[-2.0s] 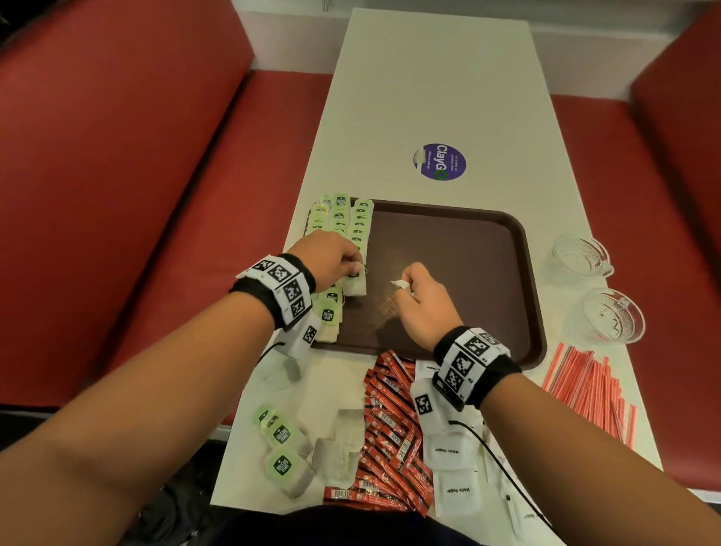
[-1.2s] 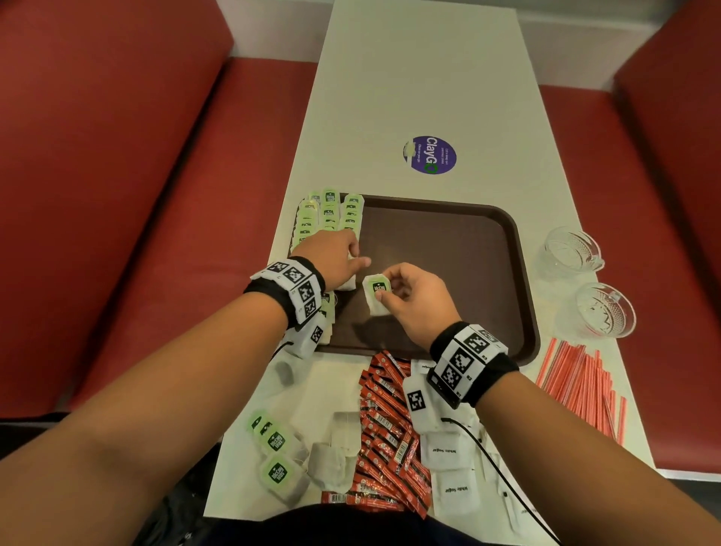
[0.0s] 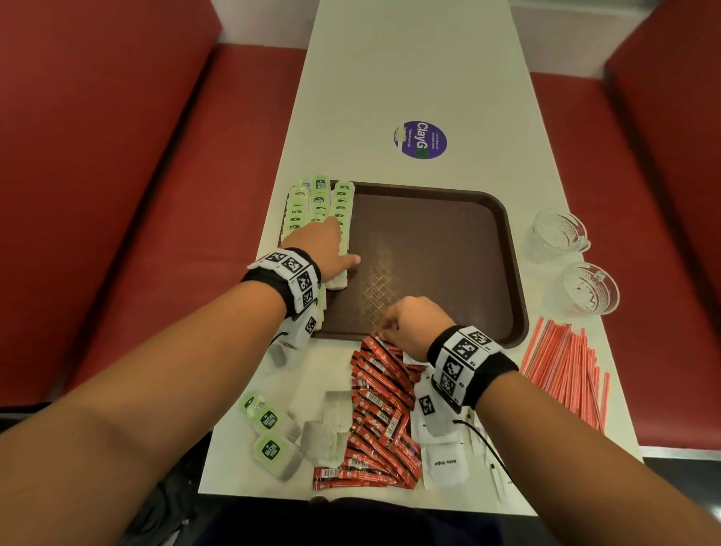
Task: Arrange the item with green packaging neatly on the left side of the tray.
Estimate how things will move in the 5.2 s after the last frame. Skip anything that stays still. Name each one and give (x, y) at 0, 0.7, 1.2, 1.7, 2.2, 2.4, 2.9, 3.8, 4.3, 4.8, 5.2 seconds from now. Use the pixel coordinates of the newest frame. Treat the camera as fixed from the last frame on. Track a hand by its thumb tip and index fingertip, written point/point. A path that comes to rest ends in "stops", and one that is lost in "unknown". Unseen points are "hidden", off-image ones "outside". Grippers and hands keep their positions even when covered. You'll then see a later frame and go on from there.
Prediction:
green-tagged tea bag: (337, 410) (337, 410) (323, 433) (307, 363) (338, 327) (340, 302) (335, 280) (337, 290) hidden hidden hidden
green-tagged tea bag: hidden hidden hidden (370, 364) (370, 335) (375, 319) (389, 293) (372, 277) (338, 295) (335, 298) (332, 301)
left hand: (356, 256)/(334, 241) (318, 361)/(315, 350) (327, 467)/(305, 433) (316, 371)/(311, 362) (339, 327)/(344, 324) (338, 295)/(341, 297) (335, 273)/(328, 261) (369, 267)/(368, 271) (337, 273)/(334, 278) (356, 282)/(338, 268) (349, 292)/(335, 288)
right hand: (385, 330)/(378, 335) (340, 421)/(332, 382) (334, 425)/(335, 411) (361, 363)/(366, 373) (339, 334)/(352, 343) (346, 320)/(358, 315) (382, 302)/(388, 304) (355, 284)/(365, 289) (387, 317)/(387, 310) (399, 332)/(393, 337) (354, 362)/(359, 338)

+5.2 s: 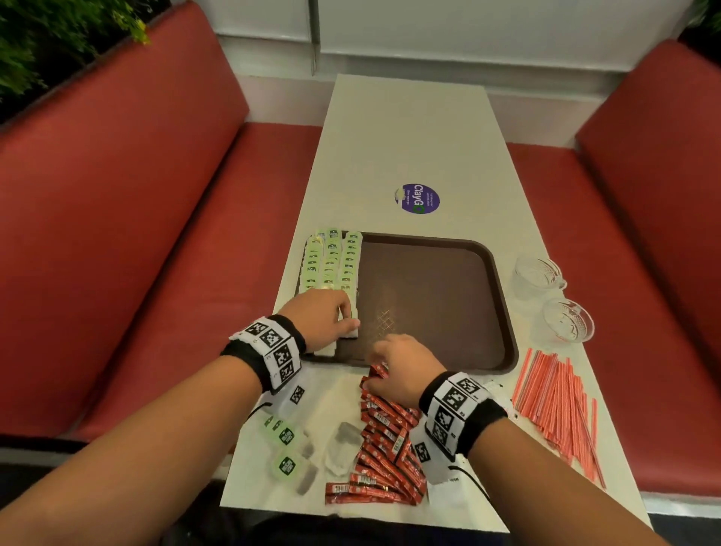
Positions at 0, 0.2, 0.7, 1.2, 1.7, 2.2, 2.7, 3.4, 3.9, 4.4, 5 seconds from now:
green-tagged tea bag: hidden hidden hidden (301, 384) (340, 333) (347, 332) (350, 324) (350, 325) hidden hidden hidden
green-tagged tea bag: hidden hidden hidden (333, 378) (358, 333) (389, 326) (390, 325) (373, 311) (346, 335) (348, 333) (349, 328)
green-tagged tea bag: hidden hidden hidden hidden hidden hidden hidden (388, 309) (390, 299) (387, 306) (372, 307)
left hand: (358, 320)/(346, 318) (318, 390)/(312, 379) (291, 465)/(294, 449) (295, 379)/(297, 375) (347, 318)/(349, 322) (348, 318)/(349, 316) (348, 336)/(351, 317) (371, 302)/(371, 304) (343, 321)/(343, 321) (348, 347)/(350, 326) (372, 306)/(371, 305)
right hand: (363, 382)/(367, 362) (335, 437)/(329, 397) (338, 445)/(329, 429) (346, 380)/(327, 375) (346, 341)/(342, 341) (387, 334)/(387, 321) (387, 330)/(382, 333) (361, 324)/(372, 324) (388, 309)/(391, 312) (384, 310)/(383, 316) (363, 317)/(373, 307)

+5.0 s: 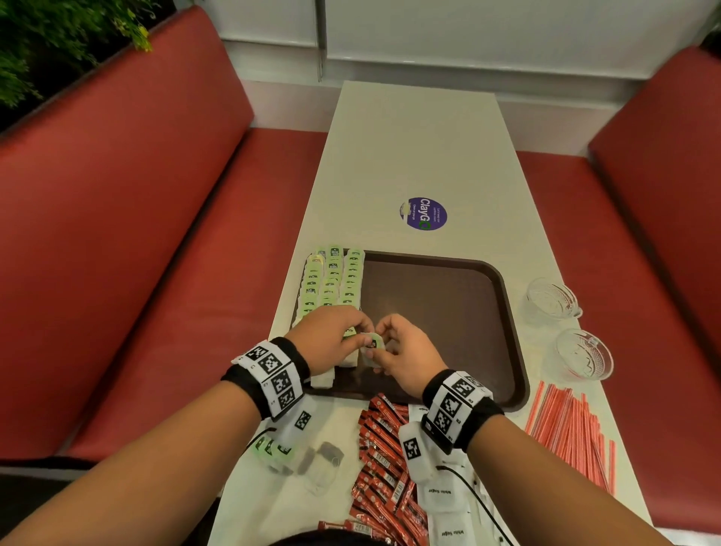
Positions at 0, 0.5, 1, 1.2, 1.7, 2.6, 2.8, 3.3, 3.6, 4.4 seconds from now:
green-tagged tea bag: (373, 346) (346, 363) (345, 374) (345, 378) (338, 368) (338, 368) (338, 368) hidden hidden hidden
green-tagged tea bag: hidden hidden hidden hidden (287, 453) (326, 403) (343, 392) (341, 355) (344, 369) (346, 358)
green-tagged tea bag: hidden hidden hidden hidden hidden (356, 382) (366, 380) (379, 361) (389, 360) (376, 355)
left hand: (373, 339)/(373, 337) (346, 347)/(348, 347) (359, 355)/(343, 342) (361, 349)/(343, 343) (290, 453)/(291, 426) (331, 395)/(338, 390) (351, 387)/(353, 391) (338, 342)/(345, 340) (347, 358)/(352, 349) (370, 367)/(365, 346)
right hand: (365, 348)/(375, 338) (384, 377)/(390, 366) (415, 396)/(405, 392) (405, 396)/(407, 395) (320, 466)/(310, 421) (360, 400)/(347, 371) (349, 397)/(346, 381) (381, 363)/(376, 360) (393, 367)/(401, 371) (381, 362)/(382, 342)

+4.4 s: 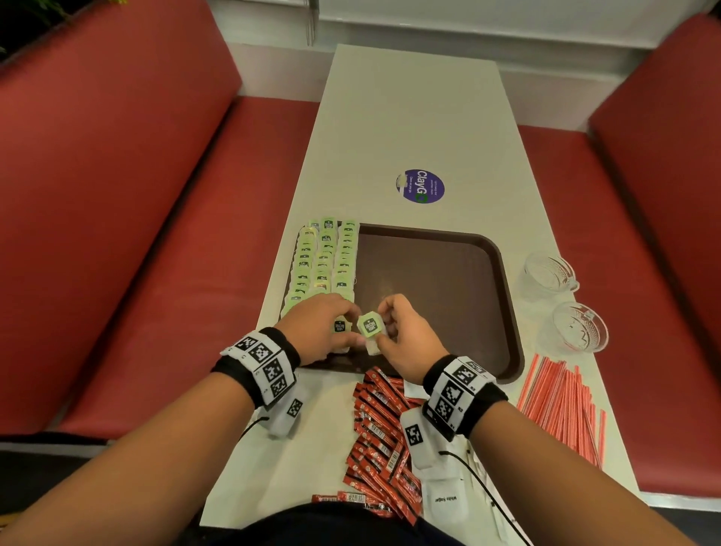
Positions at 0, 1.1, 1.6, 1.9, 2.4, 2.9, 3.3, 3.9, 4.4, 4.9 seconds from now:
green-tagged tea bag: (340, 331) (312, 340) (312, 340) (312, 340) (312, 340) (312, 340) (312, 340) hidden hidden hidden
green-tagged tea bag: (371, 329) (337, 336) (337, 336) (337, 336) (337, 336) (337, 336) (337, 336) (337, 336) hidden hidden
green-tagged tea bag: hidden hidden hidden hidden hidden hidden (262, 385) (316, 345) (340, 339) (334, 347)
green-tagged tea bag: hidden hidden hidden hidden hidden hidden (280, 414) (368, 337) (382, 325) (335, 322)
left hand: (366, 340)/(360, 320) (322, 353)/(320, 328) (319, 353)/(321, 330) (320, 353)/(321, 329) (282, 329)/(286, 319) (261, 391)/(258, 369) (263, 388)/(261, 378) (317, 335)/(320, 348) (341, 331)/(334, 317) (336, 331)/(332, 318)
right hand: (376, 335)/(378, 315) (339, 274)/(353, 243) (338, 257)/(346, 234) (336, 254)/(345, 233) (333, 256)/(337, 231) (256, 414)/(274, 390) (287, 421)/(290, 406) (363, 348)/(359, 345) (393, 324)/(394, 337) (345, 320)/(341, 315)

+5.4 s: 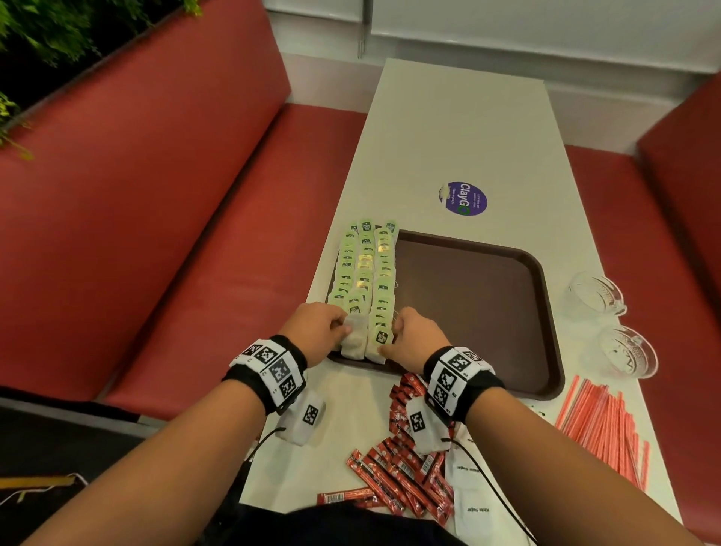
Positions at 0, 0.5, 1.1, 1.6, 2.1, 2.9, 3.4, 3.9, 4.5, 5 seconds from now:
green-tagged tea bag: (354, 337) (356, 343) (360, 338) (365, 319) (361, 327) (355, 340) stops
green-tagged tea bag: hidden hidden hidden hidden hidden (303, 406) (322, 336) (334, 330) (335, 336) (337, 339)
left hand: (348, 325)/(339, 334) (359, 356)/(350, 345) (357, 331)/(358, 327) (360, 329)/(352, 333) (365, 342)/(358, 349) (298, 413)/(299, 399) (327, 344)/(327, 327) (333, 323)/(342, 309) (337, 327)/(333, 306) (382, 371)/(376, 359)
right hand: (379, 346)/(397, 332) (370, 352)/(385, 339) (365, 339)/(374, 334) (372, 329)/(376, 328) (406, 348)/(387, 346) (320, 398)/(323, 375) (329, 342)/(346, 357) (372, 344)/(390, 313) (376, 344)/(385, 316) (417, 363)/(411, 340)

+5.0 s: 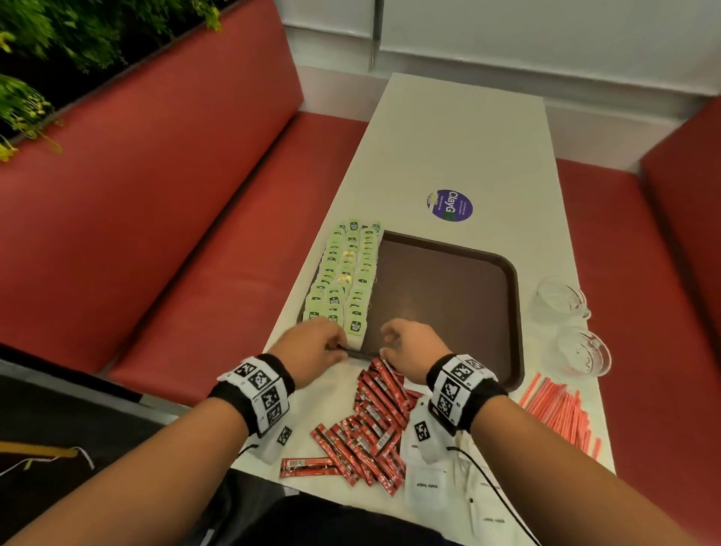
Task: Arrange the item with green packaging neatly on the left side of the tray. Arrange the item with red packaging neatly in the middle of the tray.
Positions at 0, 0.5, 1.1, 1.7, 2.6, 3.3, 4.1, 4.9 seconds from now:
red Nescafe sachet: hidden hidden hidden (346, 396) (379, 301) (409, 247) (408, 244) (421, 237)
red Nescafe sachet: hidden hidden hidden hidden (399, 307) (412, 279) (430, 254) (419, 209)
bunch of red Nescafe sachets: hidden hidden hidden (370, 373) (392, 328) (418, 295) (432, 271) (445, 271)
left hand: (348, 353)/(345, 342) (330, 472)/(346, 423) (356, 441)/(354, 423) (344, 398)/(341, 389) (369, 315)/(368, 317) (401, 240)/(400, 240) (404, 238)/(399, 235) (405, 205)/(407, 206)
right hand: (383, 348)/(381, 329) (362, 454)/(374, 421) (366, 438)/(379, 430) (374, 372)/(362, 378) (392, 296)/(386, 301) (428, 276)/(423, 283) (447, 252)/(440, 259) (453, 255)/(450, 266)

